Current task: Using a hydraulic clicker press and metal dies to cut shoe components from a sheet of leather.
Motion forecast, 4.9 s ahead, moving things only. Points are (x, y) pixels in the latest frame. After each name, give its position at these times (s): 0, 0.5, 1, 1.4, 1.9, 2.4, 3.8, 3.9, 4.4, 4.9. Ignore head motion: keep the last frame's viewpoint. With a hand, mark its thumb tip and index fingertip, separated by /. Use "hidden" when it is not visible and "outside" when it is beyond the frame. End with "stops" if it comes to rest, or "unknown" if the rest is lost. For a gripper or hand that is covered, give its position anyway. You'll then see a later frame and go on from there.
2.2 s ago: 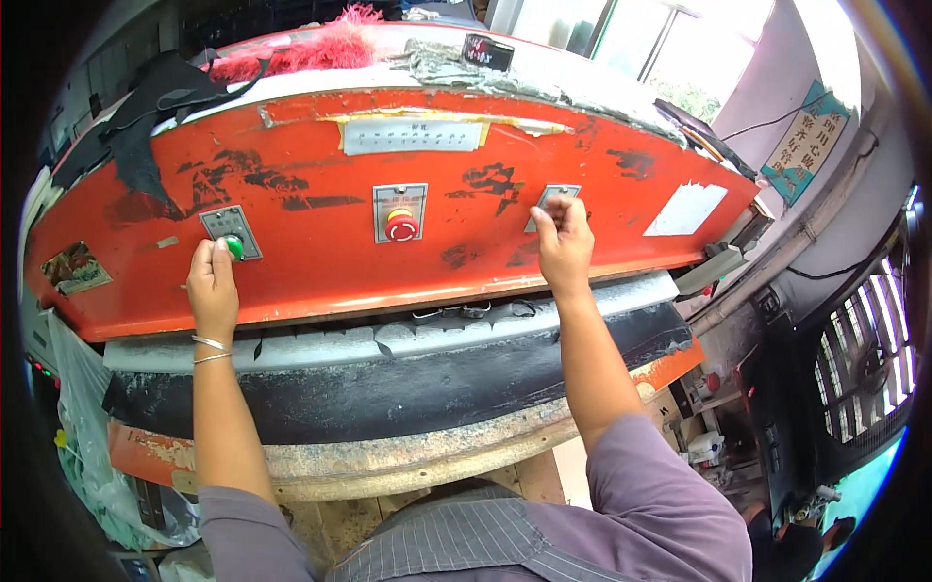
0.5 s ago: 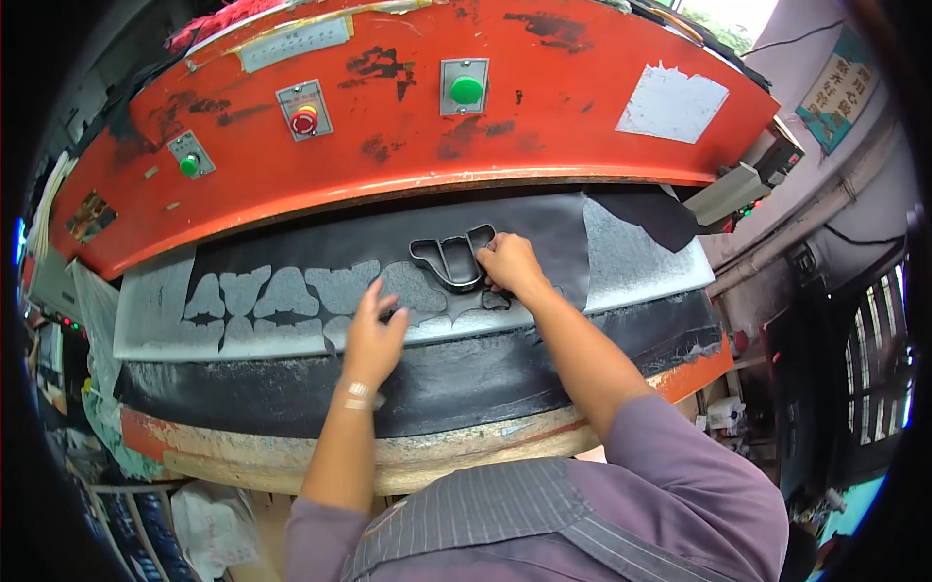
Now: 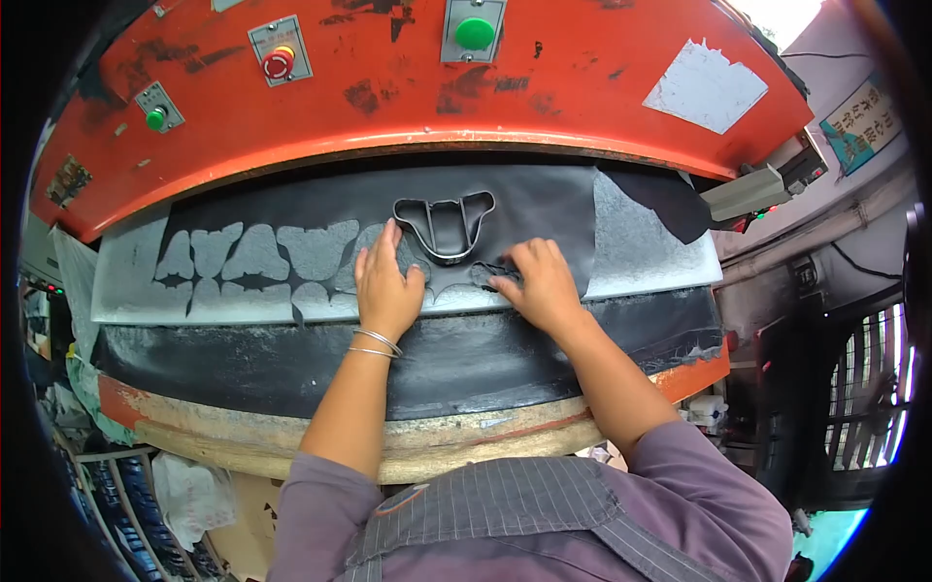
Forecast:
large bell-shaped metal cutting die: (446, 227) (446, 227) (446, 227) (447, 225) (449, 232) (446, 218) (446, 218) (446, 218) (468, 205) (532, 242)
left hand: (411, 268)/(388, 221) (414, 270)/(396, 229) (410, 269)/(392, 228) (405, 258)/(388, 217) (405, 270)/(390, 227) (351, 247)/(336, 213) (385, 431)/(368, 435) (397, 411)/(384, 411) (420, 320)/(414, 290) (482, 292)/(469, 247)
right hand: (490, 284)/(501, 247) (482, 297)/(481, 272) (515, 389)/(505, 354) (481, 259)/(485, 210) (477, 275)/(489, 221) (489, 271)/(510, 206) (409, 373)/(412, 357) (385, 290)/(384, 280) (471, 188)/(476, 182) (564, 285)/(570, 245)

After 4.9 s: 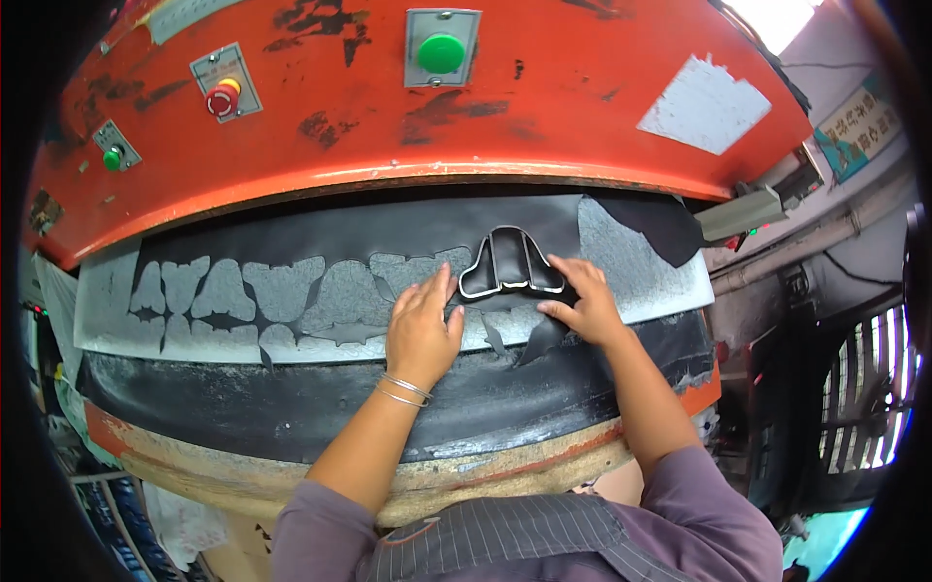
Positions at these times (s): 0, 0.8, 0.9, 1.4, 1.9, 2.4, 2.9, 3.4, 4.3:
large bell-shaped metal cutting die: (510, 266) (506, 246) (506, 246) (484, 244) (466, 243) (451, 243) (378, 397) (462, 257) (532, 224)
stack of black cut leather pieces: hidden hidden hidden hidden hidden hidden (408, 414) (376, 414) (396, 429)
left hand: (458, 311)/(445, 266) (286, 228)/(280, 213) (166, 224)/(173, 216) (189, 301)/(193, 317) (350, 400)/(341, 397) (392, 422)/(389, 414) (375, 416)/(344, 361) (362, 429)/(352, 439) (385, 445)/(375, 443)
right hand: (543, 303)/(551, 261) (536, 270)/(565, 222) (508, 241)/(540, 189) (392, 381)/(400, 335) (403, 405)/(399, 389) (454, 282)/(433, 213) (392, 444)/(400, 391) (439, 306)/(467, 274) (534, 281)/(555, 253)

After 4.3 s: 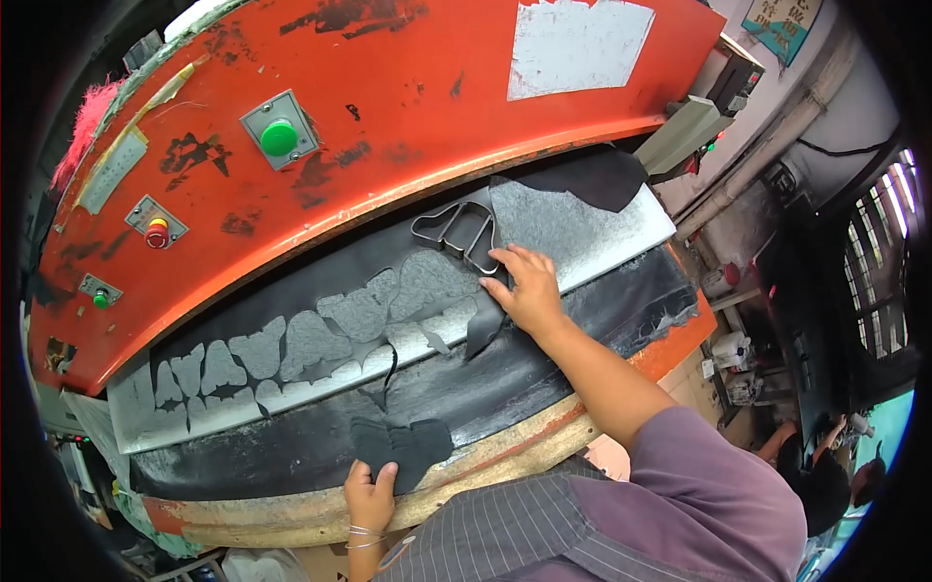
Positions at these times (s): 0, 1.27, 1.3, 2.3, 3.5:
large bell-shaped metal cutting die: (459, 234) hidden hidden (452, 193) (447, 428)
stack of black cut leather pieces: (400, 448) (140, 353) (138, 348) (348, 443) (291, 517)
left hand: (393, 465)/(386, 465) (132, 367)/(128, 357) (126, 354)/(122, 344) (341, 446)/(345, 434) (291, 530)/(280, 516)
right hand: (485, 284)/(496, 251) (311, 224)/(335, 177) (302, 201)/(330, 162) (412, 392)/(413, 366) (428, 411)/(416, 373)

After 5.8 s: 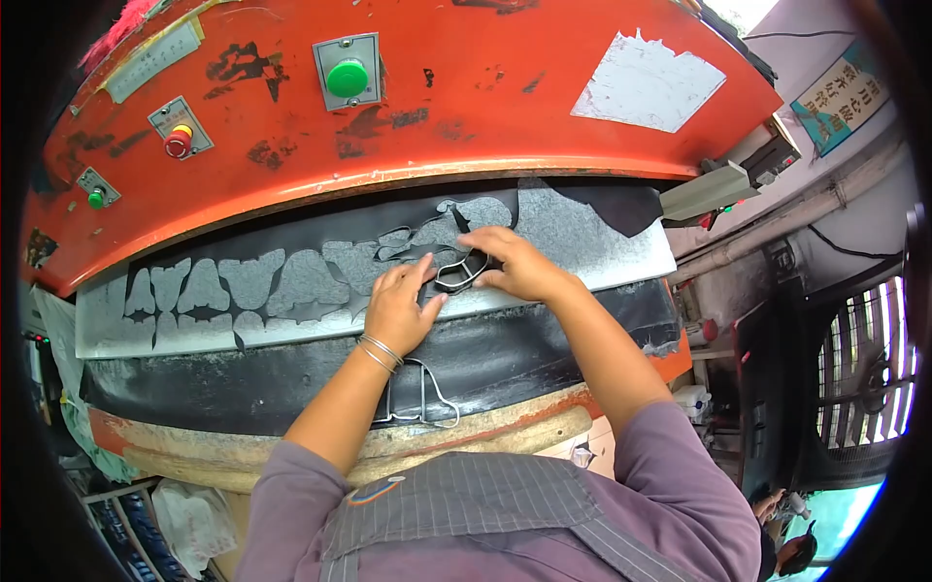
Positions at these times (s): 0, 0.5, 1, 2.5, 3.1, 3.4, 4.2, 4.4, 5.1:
small curved metal cutting die: (460, 271) (466, 268) hidden (500, 363) (518, 364) (526, 364) stops
black leather sheet with cutouts: (342, 240) (342, 240) (342, 240) (342, 240) (286, 256) (293, 237) (307, 240) (345, 231) (346, 237)
left hand: (442, 297)/(431, 254) (442, 291)/(439, 265) (118, 279)/(96, 276) (330, 461)/(320, 475) (158, 259)/(151, 273) (153, 249)/(148, 255) (136, 298)/(135, 312) (131, 294)/(128, 308) (168, 287)/(155, 271)
right hand: (480, 283)/(462, 248) (488, 278)/(483, 241) (395, 211)/(418, 166) (515, 367)/(498, 340) (500, 246)/(531, 225) (471, 230)/(494, 223) (501, 270)/(516, 279) (581, 245)/(589, 257) (611, 203)/(626, 211)

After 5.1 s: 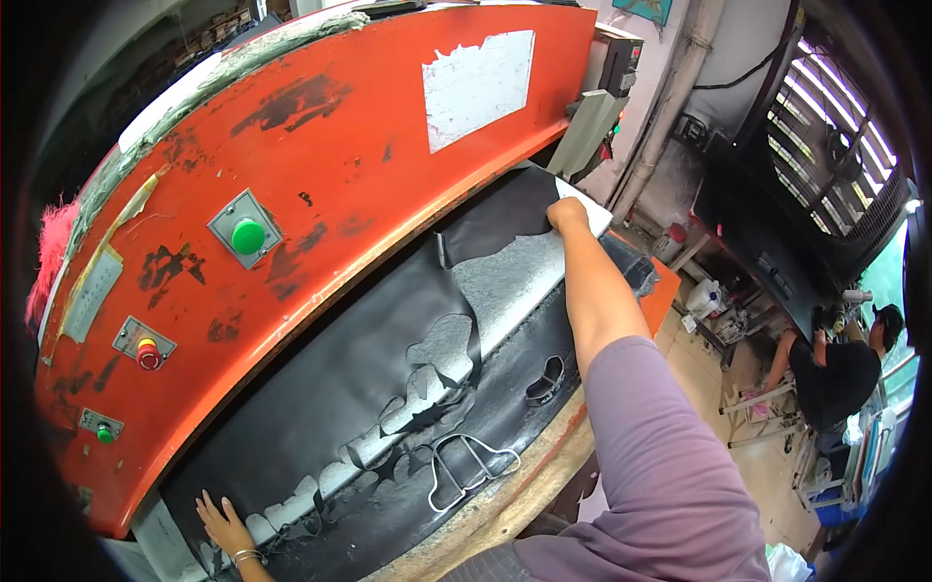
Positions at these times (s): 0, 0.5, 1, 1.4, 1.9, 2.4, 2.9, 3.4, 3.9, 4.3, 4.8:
large bell-shaped metal cutting die: (470, 469) (470, 469) (470, 469) (491, 479) (422, 545) (222, 522) (227, 522) (221, 531) stops
black leather sheet with cutouts: (342, 381) (337, 373) (342, 380) (318, 454) stops
left hand: (221, 505)/(201, 497) (222, 497)/(202, 487) (227, 509)/(207, 502) (321, 552)/(277, 538) (243, 569)/(228, 554) (243, 550)/(210, 537) (245, 552)/(214, 538) (220, 542)/(208, 530) (215, 543)/(230, 547) outside outside/(260, 570)
right hand: (541, 212)/(557, 209) (555, 216)/(561, 214) (559, 262)/(571, 261) (522, 493)/(506, 459) (470, 555)/(465, 530) (247, 528)/(228, 506) (261, 527)/(238, 502) (271, 489)/(256, 450) (402, 241)/(465, 180) (185, 541)/(162, 529) (217, 528)/(218, 526)

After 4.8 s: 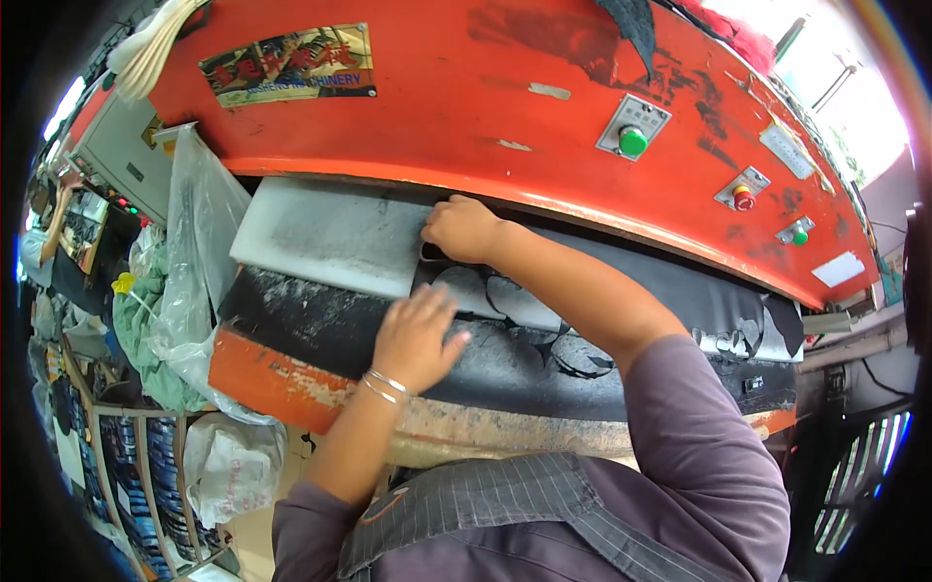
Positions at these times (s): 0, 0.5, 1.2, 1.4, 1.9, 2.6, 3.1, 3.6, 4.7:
large bell-shaped metal cutting die: (441, 244) (535, 250) (530, 253) (518, 262) (520, 250) (523, 234) (558, 238) (574, 260) hidden
left hand: (457, 343)/(446, 317) (491, 271)/(477, 224) (480, 266)/(460, 220) (466, 251)/(445, 216) (610, 262)/(593, 274) (526, 421)/(513, 416) (518, 285)/(521, 253) (518, 286)/(521, 240) (581, 288)/(561, 295)
right hand: (444, 240)/(442, 239) (561, 243)/(580, 229) (533, 297)/(558, 244) (613, 286)/(652, 238) (806, 278)/(823, 275) (526, 235)/(515, 227) (571, 237)/(589, 233) (588, 302)/(606, 266) (733, 277)/(752, 264)

